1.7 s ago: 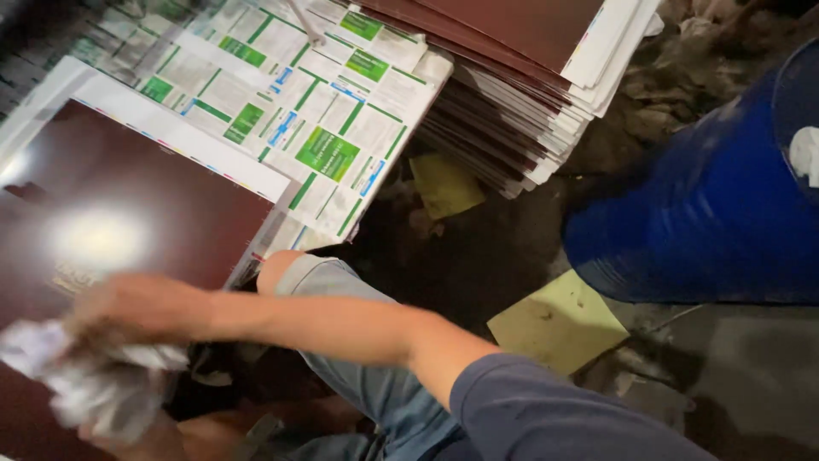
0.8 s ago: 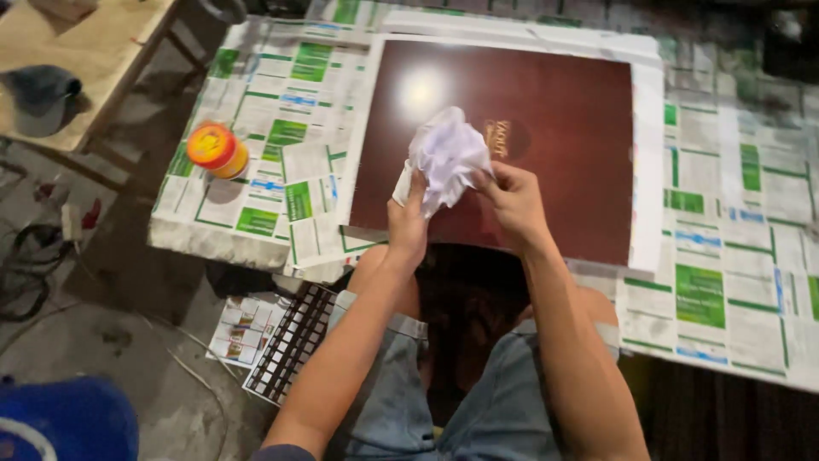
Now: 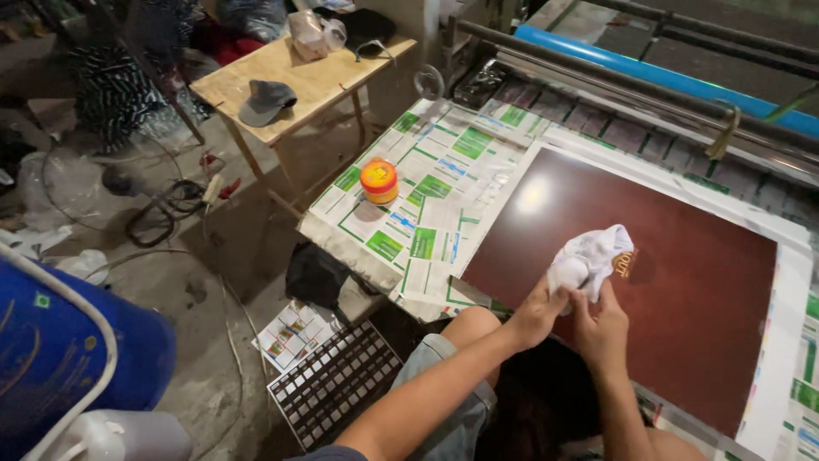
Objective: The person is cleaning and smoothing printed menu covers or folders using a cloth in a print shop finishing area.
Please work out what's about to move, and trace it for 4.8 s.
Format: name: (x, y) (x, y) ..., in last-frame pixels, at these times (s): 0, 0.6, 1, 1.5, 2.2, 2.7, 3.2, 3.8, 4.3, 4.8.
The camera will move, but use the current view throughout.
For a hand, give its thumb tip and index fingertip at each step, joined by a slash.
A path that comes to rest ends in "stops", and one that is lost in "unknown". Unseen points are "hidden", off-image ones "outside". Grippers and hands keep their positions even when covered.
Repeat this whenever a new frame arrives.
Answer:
white cloth: (589, 262) (597, 296) (599, 289) (596, 295) (589, 298) (592, 296) (592, 301) stops
left hand: (566, 286)/(578, 279) (550, 275)/(567, 276) (584, 298)/(592, 282) (586, 301)/(592, 290) (585, 300)/(591, 283) (581, 300)/(587, 286) (584, 301)/(591, 286) (576, 287)/(582, 273) (580, 290)/(585, 279) (578, 298)/(577, 281)
right hand: (582, 288)/(599, 277) (643, 289)/(632, 314) (619, 295)/(617, 287) (616, 291)/(615, 294) (612, 292)/(617, 301) (616, 292)/(623, 299) (624, 299)/(627, 290) (615, 293)/(615, 290) (613, 290)/(612, 305) (617, 300)/(622, 287)

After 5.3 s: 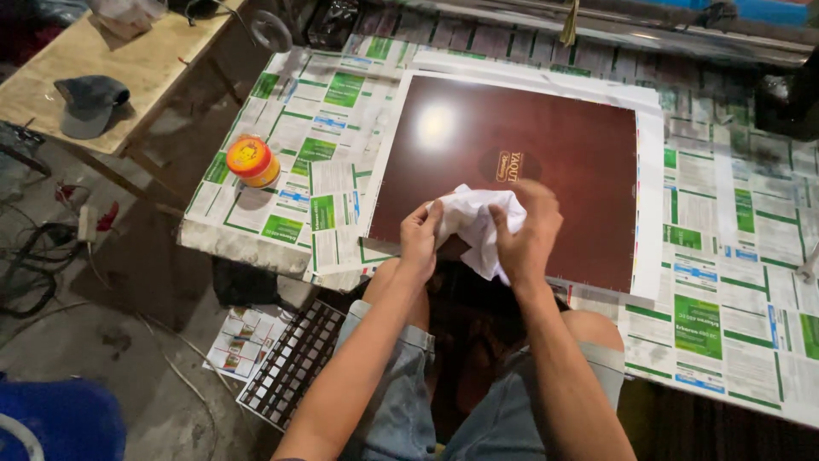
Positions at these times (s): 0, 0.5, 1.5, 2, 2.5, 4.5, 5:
white cloth: (479, 224) (475, 230) (468, 237) (505, 221) (507, 218) (738, 303) (751, 311)
left hand: (439, 203)/(453, 204) (432, 201)/(430, 216) (428, 196)/(455, 195) (485, 190)/(474, 178) (475, 235)/(490, 215) unknown
right hand: (486, 210)/(515, 190) (490, 215)/(491, 199) (512, 205)/(514, 204) (537, 183)/(546, 173) (580, 182)/(579, 176) (714, 280)/(790, 262) (526, 208)/(536, 197)

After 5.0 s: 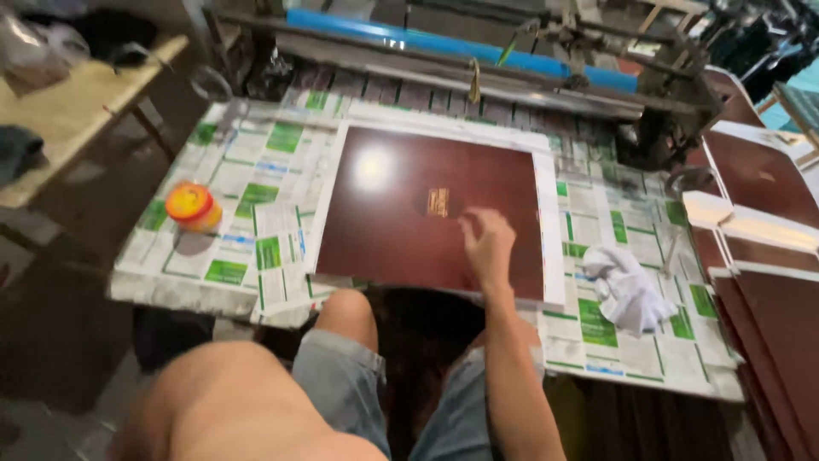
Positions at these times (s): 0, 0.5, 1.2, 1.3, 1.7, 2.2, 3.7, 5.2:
right hand: (462, 220)/(470, 211) (435, 240)/(452, 214) (420, 252)/(432, 214) (421, 256)/(429, 215) (419, 260)/(427, 218) (419, 255)/(429, 221) (415, 260)/(429, 223) (415, 263)/(430, 224)

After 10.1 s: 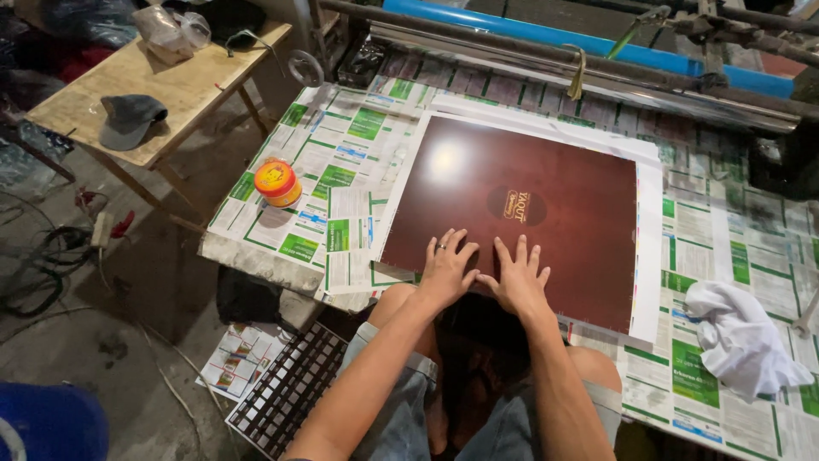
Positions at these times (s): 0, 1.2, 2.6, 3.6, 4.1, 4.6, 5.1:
maroon printed sheet: (516, 210) (529, 211) (544, 119) (544, 106) hidden hidden hidden
maroon printed sheet: hidden hidden (515, 225) (515, 205) (522, 180) (534, 140) (536, 118)
left hand: (475, 273)/(475, 245) (479, 280)/(486, 255) (482, 302)/(496, 266) (482, 280)/(494, 267) (483, 306)/(501, 276) (483, 302)/(499, 273) (481, 295)/(498, 268)
right hand: (478, 279)/(499, 239) (510, 293)/(508, 258) (515, 196)/(535, 169) (532, 298)/(526, 277) (514, 274)/(519, 245) (512, 225)/(530, 195) (519, 198)/(538, 170)

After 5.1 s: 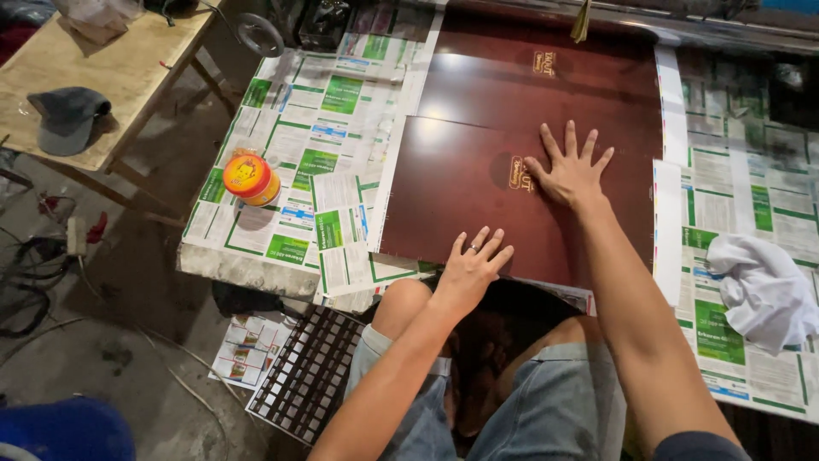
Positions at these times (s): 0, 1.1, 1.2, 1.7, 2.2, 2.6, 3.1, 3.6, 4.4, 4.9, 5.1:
maroon printed sheet: (544, 67) (552, 50) (552, 50) hidden hidden hidden hidden hidden hidden hidden hidden
maroon printed sheet: (520, 186) (540, 172) (538, 167) (542, 133) (544, 78) (548, 54) (548, 54) (548, 54) hidden hidden hidden
maroon printed sheet: hidden (468, 336) (468, 336) (468, 336) (468, 336) (468, 336) (524, 214) (528, 176) (539, 85) (542, 55) (542, 55)
left hand: (493, 276)/(510, 247) (511, 290)/(523, 272) (505, 291)/(518, 276) (503, 277)/(513, 250) (493, 262)/(507, 239) (492, 260)/(506, 235) (496, 259)/(508, 235) (501, 284)/(512, 263) (496, 267)/(507, 247) (491, 262)/(505, 245) (491, 260)/(501, 244)
right hand: (526, 161)/(546, 125) (562, 247)/(553, 226) (566, 235)/(567, 217) (520, 235)/(535, 198) (527, 174)/(547, 136) (526, 160)/(549, 123) (542, 263)/(525, 231) (527, 254)/(532, 217) (517, 180)/(539, 145) (514, 165)/(539, 129) (508, 235)/(525, 193)

